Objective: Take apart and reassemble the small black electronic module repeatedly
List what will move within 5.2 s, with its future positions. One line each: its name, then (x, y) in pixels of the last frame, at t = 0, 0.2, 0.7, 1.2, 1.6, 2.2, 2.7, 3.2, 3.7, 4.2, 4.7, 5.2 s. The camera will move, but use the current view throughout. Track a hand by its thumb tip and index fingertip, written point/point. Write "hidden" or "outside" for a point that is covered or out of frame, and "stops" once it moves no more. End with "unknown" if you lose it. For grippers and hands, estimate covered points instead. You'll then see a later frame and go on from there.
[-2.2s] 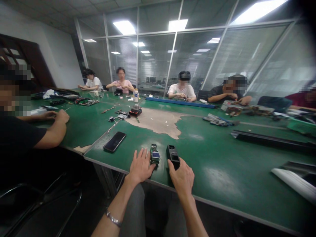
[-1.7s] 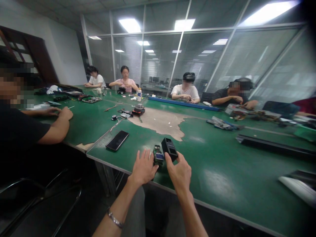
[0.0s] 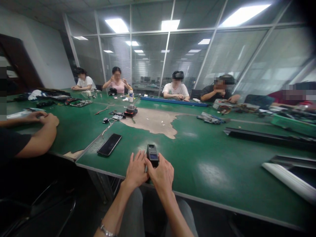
black plastic module casing: (153, 155) (152, 156) (152, 153) (157, 148) (168, 150) (171, 157) (171, 158) (171, 157) (170, 155) (156, 151) (152, 154) (154, 156)
right hand: (148, 159)/(158, 154) (149, 159)/(155, 157) (150, 157)/(155, 155) (154, 153)/(159, 151) (165, 154)/(171, 152) (168, 161)/(175, 160) (167, 163)/(181, 157) (168, 162)/(175, 160) (168, 159)/(175, 156) (154, 155)/(161, 152) (150, 158)/(156, 155) (150, 161)/(157, 158)

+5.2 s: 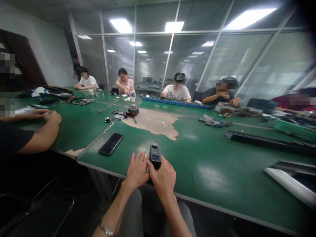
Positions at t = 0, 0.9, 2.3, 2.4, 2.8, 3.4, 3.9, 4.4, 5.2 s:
black plastic module casing: (155, 157) (156, 152) (176, 160) (176, 160) (176, 160) (176, 160) (172, 155) (158, 151) (155, 157)
right hand: (151, 161)/(159, 159) (153, 157)/(157, 155) (173, 164)/(184, 162) (173, 165)/(187, 162) (172, 165)/(186, 162) (173, 164)/(184, 162) (170, 160)/(176, 158) (155, 155)/(161, 154) (151, 162)/(160, 158)

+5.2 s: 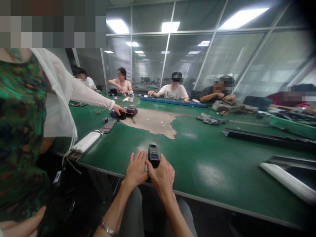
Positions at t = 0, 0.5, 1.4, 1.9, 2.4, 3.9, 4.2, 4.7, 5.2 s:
black plastic module casing: (154, 155) (154, 154) (169, 152) (171, 157) (171, 157) (154, 149) (153, 152) stops
right hand: (149, 161)/(159, 156) (152, 157)/(156, 156) (166, 156)/(172, 153) (168, 162)/(176, 159) (167, 162)/(179, 157) (151, 153)/(160, 149) (150, 156)/(158, 151) (148, 158)/(159, 153) (150, 156)/(155, 156)

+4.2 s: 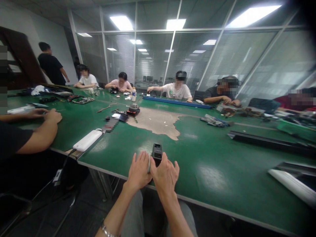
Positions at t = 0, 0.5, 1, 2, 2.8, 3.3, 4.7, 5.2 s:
black plastic module casing: (157, 154) (157, 156) (157, 156) (174, 154) (175, 159) (175, 159) (167, 152) (159, 152)
left hand: (151, 170)/(150, 155) (153, 169)/(151, 154) (152, 169)/(152, 156) (158, 170)/(153, 156) unknown
right hand: (154, 159)/(163, 154) (152, 160)/(163, 156) (154, 159)/(159, 159) (170, 158)/(178, 156) (173, 163)/(181, 161) (170, 165)/(185, 160) (164, 156)/(170, 152) (156, 156)/(163, 153)

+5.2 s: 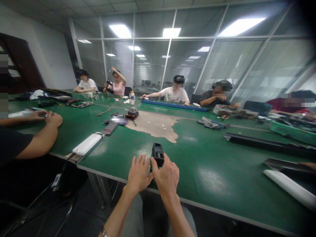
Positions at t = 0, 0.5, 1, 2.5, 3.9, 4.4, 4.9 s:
black plastic module casing: (157, 154) (155, 159) (156, 160) (161, 152) (174, 162) (174, 162) (161, 154)
right hand: (155, 158)/(162, 155) (152, 164)/(161, 159) (152, 166)/(162, 160) (156, 158)/(164, 152) (169, 167)/(183, 164) (171, 167)/(179, 165) (159, 159)/(164, 156)

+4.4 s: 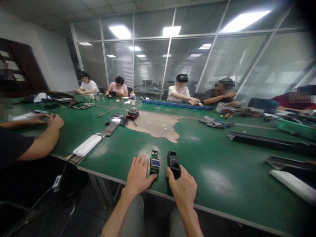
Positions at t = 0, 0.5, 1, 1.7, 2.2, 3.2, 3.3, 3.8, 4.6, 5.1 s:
black plastic module casing: (174, 163) (160, 155) (155, 158) (155, 161) (155, 161) (158, 155) (159, 154) (170, 158) (176, 165) (177, 165)
left hand: (157, 175)/(150, 159) (156, 175)/(149, 160) (152, 174)/(149, 158) (149, 172)/(148, 158) (150, 172)/(149, 159) (153, 174)/(151, 160) (154, 175)/(151, 160) (157, 176)/(151, 161) stops
right hand: (170, 168)/(179, 166) (158, 160)/(163, 157) (153, 162)/(160, 158) (150, 166)/(163, 159) (151, 167)/(159, 161) (154, 160)/(160, 156) (155, 160)/(162, 155) (167, 162)/(174, 157) (173, 171)/(183, 167) (172, 172)/(187, 167)

